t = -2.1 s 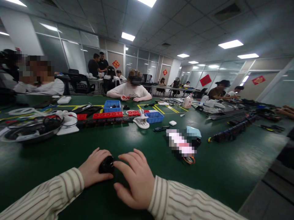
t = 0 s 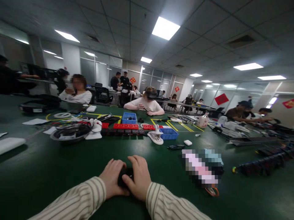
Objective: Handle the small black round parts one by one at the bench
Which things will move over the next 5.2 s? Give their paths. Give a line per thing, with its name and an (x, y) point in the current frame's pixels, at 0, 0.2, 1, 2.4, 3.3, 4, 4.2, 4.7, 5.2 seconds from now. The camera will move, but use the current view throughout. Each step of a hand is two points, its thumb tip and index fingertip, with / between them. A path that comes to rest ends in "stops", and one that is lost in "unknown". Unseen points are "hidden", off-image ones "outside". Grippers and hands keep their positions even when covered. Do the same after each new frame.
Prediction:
small black round part: (125, 177) (126, 174) (125, 175) (118, 181) (119, 186) (121, 183) (116, 180) (122, 181) (122, 184)
left hand: (127, 191)/(126, 170) (127, 185)/(127, 171) (127, 188)/(125, 172) (122, 192)/(128, 181) (122, 193)/(130, 180) (122, 190)/(128, 179) (120, 190)/(128, 177) (123, 200)/(129, 169) (122, 191)/(127, 182)
right hand: (124, 178)/(128, 161) (120, 173)/(125, 167) (120, 177)/(124, 169) (126, 185)/(120, 185) (124, 191)/(114, 185) (119, 184)/(120, 177) (123, 189)/(114, 184) (130, 167)/(131, 170) (125, 183)/(119, 181)

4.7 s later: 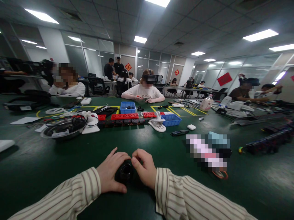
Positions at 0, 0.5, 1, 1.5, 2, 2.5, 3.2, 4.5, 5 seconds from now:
left hand: (127, 193)/(131, 160) (125, 183)/(130, 173) (127, 192)/(131, 152) (127, 183)/(128, 169) (127, 189)/(133, 161) (127, 184)/(128, 168) (128, 190)/(132, 160) (124, 183)/(129, 170) (127, 187)/(131, 158)
right hand: (130, 161)/(132, 163) (126, 178)/(119, 176) (132, 151)/(137, 164) (119, 177)/(124, 167) (123, 178)/(119, 168) (122, 173)/(123, 166) (125, 167)/(128, 153) (120, 178)/(121, 170) (124, 177)/(119, 166)

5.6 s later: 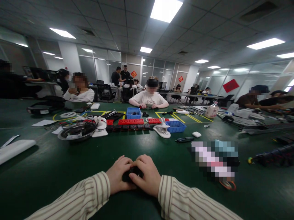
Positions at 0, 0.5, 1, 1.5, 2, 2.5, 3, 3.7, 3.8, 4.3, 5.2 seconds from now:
small black round part: (132, 174) (132, 175) (131, 177) (134, 174) (131, 177) (134, 174) (131, 179) (133, 177) (132, 179) (133, 177) (132, 180)
left hand: (134, 188)/(137, 170) (133, 192)/(136, 165) (131, 184)/(137, 173) (135, 191)/(136, 166) (131, 183)/(135, 176) (136, 193)/(137, 167) (132, 187)/(135, 180) (133, 187)/(137, 173) (132, 187)/(137, 175) (133, 188)/(138, 165) (132, 189)/(138, 171)
right hand: (130, 175)/(131, 168) (130, 178)/(131, 166) (134, 180)/(129, 174) (128, 178)/(135, 166) (135, 179)/(131, 175) (127, 179)/(134, 165) (136, 183)/(130, 181) (129, 179)/(132, 173) (131, 180)/(131, 175) (130, 185)/(130, 169) (132, 186)/(128, 176)

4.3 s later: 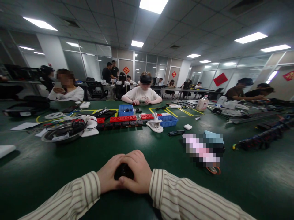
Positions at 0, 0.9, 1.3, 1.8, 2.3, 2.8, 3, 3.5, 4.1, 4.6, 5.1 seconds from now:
left hand: (125, 183)/(130, 160) (124, 184)/(130, 166) (125, 183)/(129, 167) (123, 186)/(131, 166) (124, 183)/(129, 167) (124, 184)/(130, 164) (124, 188)/(131, 159) (122, 181)/(129, 170) (125, 186)/(130, 160) (122, 183)/(129, 170) (126, 183)/(130, 161)
right hand: (119, 181)/(119, 165) (122, 181)/(118, 172) (117, 178)/(123, 167) (122, 181)/(116, 175) (118, 181)/(121, 169) (124, 182)/(117, 168) (122, 175)/(122, 159) (120, 179)/(121, 170) (120, 177)/(120, 161) (121, 178)/(120, 171) (121, 178)/(119, 165)

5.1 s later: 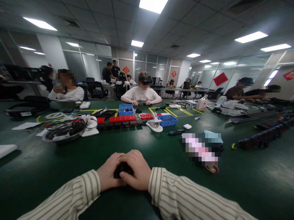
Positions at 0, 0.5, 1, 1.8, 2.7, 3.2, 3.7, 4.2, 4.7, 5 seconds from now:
left hand: (125, 181)/(130, 161) (124, 180)/(128, 165) (124, 181)/(129, 165) (121, 179)/(127, 171) (123, 179)/(128, 167) (125, 182)/(129, 160) (123, 179)/(129, 165) (127, 179)/(129, 160) (122, 177)/(128, 166) (122, 178)/(128, 165)
right hand: (120, 177)/(119, 164) (117, 177)/(122, 165) (121, 177)/(118, 167) (124, 177)/(118, 174) (120, 176)/(120, 168) (119, 174)/(122, 159) (120, 174)/(121, 167) (119, 176)/(119, 163) (121, 176)/(120, 168) (122, 179)/(117, 172)

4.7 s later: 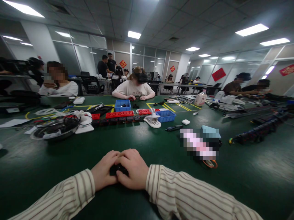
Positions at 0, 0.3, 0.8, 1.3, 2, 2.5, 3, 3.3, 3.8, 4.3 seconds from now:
right hand: (117, 174)/(116, 167) (118, 178)/(112, 171) (113, 178)/(116, 163) (117, 179)/(112, 168) (116, 176)/(116, 166) (114, 177)/(114, 163) (116, 175)/(115, 166) (117, 176)/(113, 168) (113, 175)/(119, 162) (119, 179)/(113, 175)

